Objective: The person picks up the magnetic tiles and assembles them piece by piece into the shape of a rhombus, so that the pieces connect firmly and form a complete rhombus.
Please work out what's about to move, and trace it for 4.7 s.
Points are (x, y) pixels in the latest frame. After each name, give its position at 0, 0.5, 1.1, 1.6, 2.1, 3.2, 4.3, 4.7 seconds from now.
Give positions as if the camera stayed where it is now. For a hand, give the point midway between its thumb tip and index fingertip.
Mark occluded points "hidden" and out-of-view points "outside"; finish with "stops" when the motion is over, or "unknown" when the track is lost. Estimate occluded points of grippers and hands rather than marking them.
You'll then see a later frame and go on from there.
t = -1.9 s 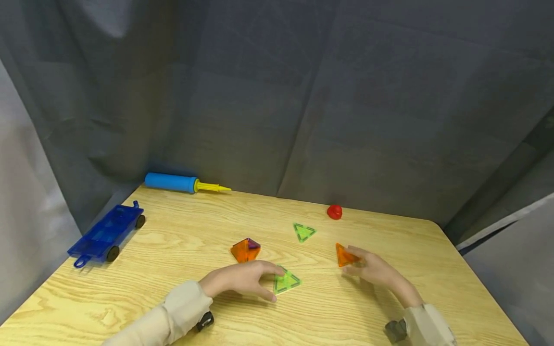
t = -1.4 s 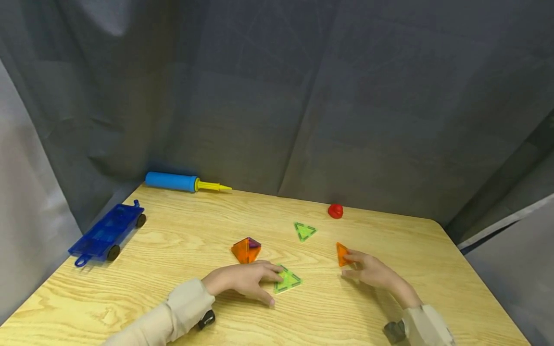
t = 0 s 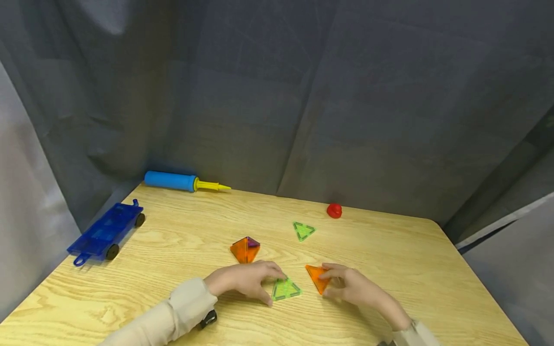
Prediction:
orange triangular magnetic tile: (318, 277) (319, 276) (319, 275) (316, 279) (315, 279) (305, 278) (302, 279) (302, 283)
right hand: (327, 282) (324, 273) (323, 276) (319, 280) (318, 280) (308, 279) stops

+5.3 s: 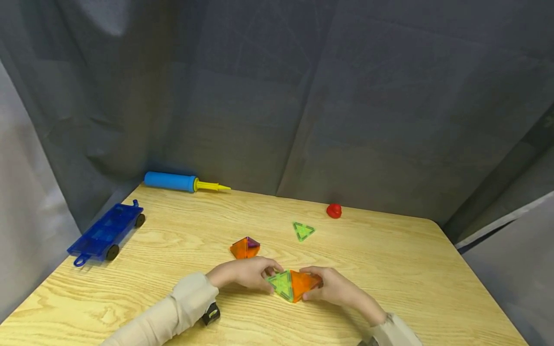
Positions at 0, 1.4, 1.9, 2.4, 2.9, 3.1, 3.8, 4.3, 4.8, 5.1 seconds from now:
green triangular magnetic tile: (303, 231) (303, 231) (303, 231) (303, 231) (303, 231) (304, 234) (309, 245) (312, 252) (315, 260) (316, 259)
right hand: (308, 281) (309, 286) (311, 254) (307, 246) (306, 249) (308, 252) (315, 265) unknown

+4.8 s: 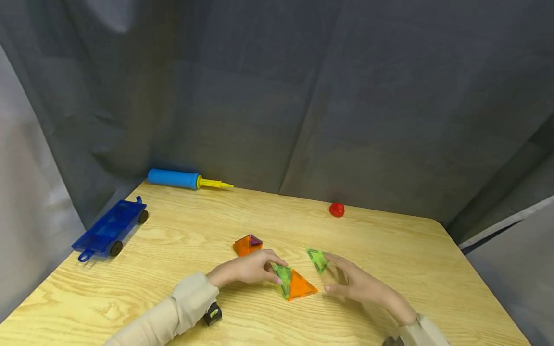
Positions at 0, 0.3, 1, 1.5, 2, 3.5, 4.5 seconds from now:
green triangular magnetic tile: (318, 259) (318, 258) (320, 258) (320, 259) (319, 266) (308, 269) (306, 272)
right hand: (331, 268) (332, 252) (329, 255) (330, 257) (328, 261) (318, 264) (311, 269)

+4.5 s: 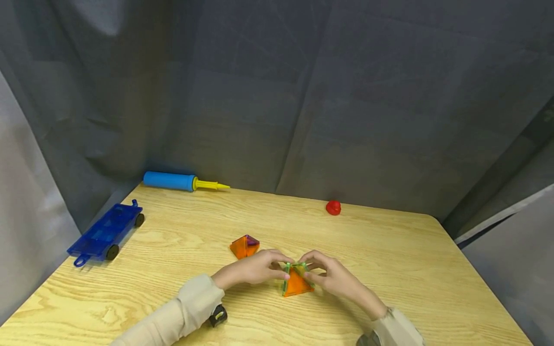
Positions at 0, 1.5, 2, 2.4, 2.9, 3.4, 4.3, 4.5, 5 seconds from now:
orange triangular magnetic tile: (297, 284) (295, 287) (295, 287) (293, 287) (292, 287) (288, 285) (290, 280) (292, 275) (292, 274)
green triangular magnetic tile: (303, 270) (301, 274) (301, 274) (300, 275) stops
left hand: (300, 267) (303, 269) (304, 269) (302, 267) (301, 267) (301, 263) (280, 233) (267, 230) (255, 241)

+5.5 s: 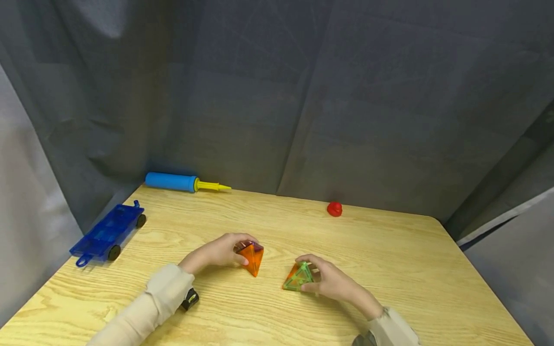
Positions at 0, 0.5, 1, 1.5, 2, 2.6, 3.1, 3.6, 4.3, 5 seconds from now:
orange triangular magnetic tile: (293, 273) (292, 270) (289, 267) (286, 265) (285, 266) (283, 265) (283, 265) (283, 265) hidden hidden
green triangular magnetic tile: (300, 278) (300, 273) (299, 268) (296, 266) (294, 266) (292, 265) (292, 265) (291, 265) (288, 263) (285, 262)
orange and purple magnetic tile pyramid: (251, 257) (260, 263) (265, 264) stops
left hand: (263, 251) (273, 257) (278, 258) stops
right hand: (305, 271) (305, 264) (302, 259) (299, 258) (297, 258) (296, 257) (296, 259) (296, 258) (293, 256) (290, 257)

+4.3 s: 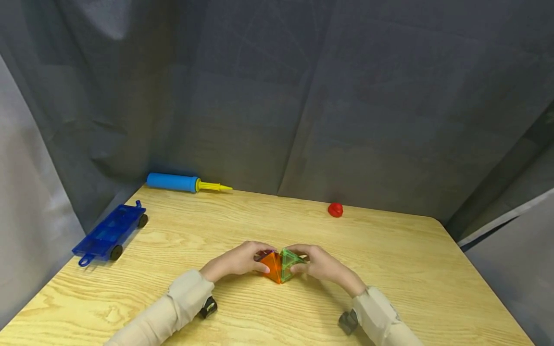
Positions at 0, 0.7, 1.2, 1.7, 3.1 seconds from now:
green triangular magnetic tile: (289, 263) (286, 262) (285, 262) (285, 262) (288, 252)

